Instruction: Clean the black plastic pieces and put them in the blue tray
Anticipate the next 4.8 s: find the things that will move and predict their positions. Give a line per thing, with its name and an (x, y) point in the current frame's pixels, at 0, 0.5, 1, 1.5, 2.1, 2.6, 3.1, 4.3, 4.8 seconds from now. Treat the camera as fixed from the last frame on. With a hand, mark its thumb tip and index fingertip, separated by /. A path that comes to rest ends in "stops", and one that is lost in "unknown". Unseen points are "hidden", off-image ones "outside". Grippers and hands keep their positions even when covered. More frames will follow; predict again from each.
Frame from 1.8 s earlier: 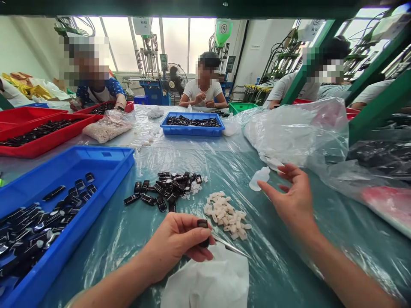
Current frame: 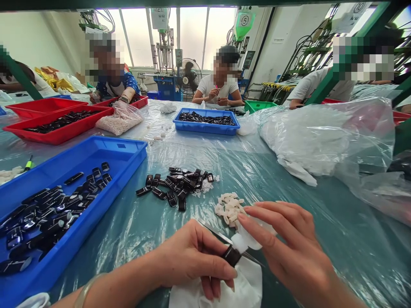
small translucent squeeze bottle: (252, 234) (255, 237) (256, 239) (257, 243) (257, 241) (255, 238) (256, 243) hidden hidden
black plastic piece: (231, 256) (232, 257) (232, 259) (231, 259) (232, 261) (233, 262) (234, 263) (226, 251) (219, 240)
left hand: (239, 274)/(240, 285) (241, 274)/(240, 285) (238, 276)/(238, 286) (236, 276)/(238, 286) (237, 276)/(237, 288) (239, 277)/(239, 290) (238, 280)/(240, 290) (228, 272)/(236, 254) unknown
right hand: (262, 225)/(240, 221) (268, 230)/(242, 225) (262, 230)/(243, 227) (262, 233)/(243, 232) (268, 235)/(243, 232) (263, 230)/(242, 228) (260, 228)/(243, 230) unknown

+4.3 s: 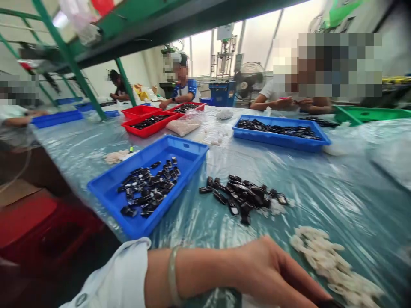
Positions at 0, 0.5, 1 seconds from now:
black plastic piece: (331, 304) (316, 283) (303, 267)

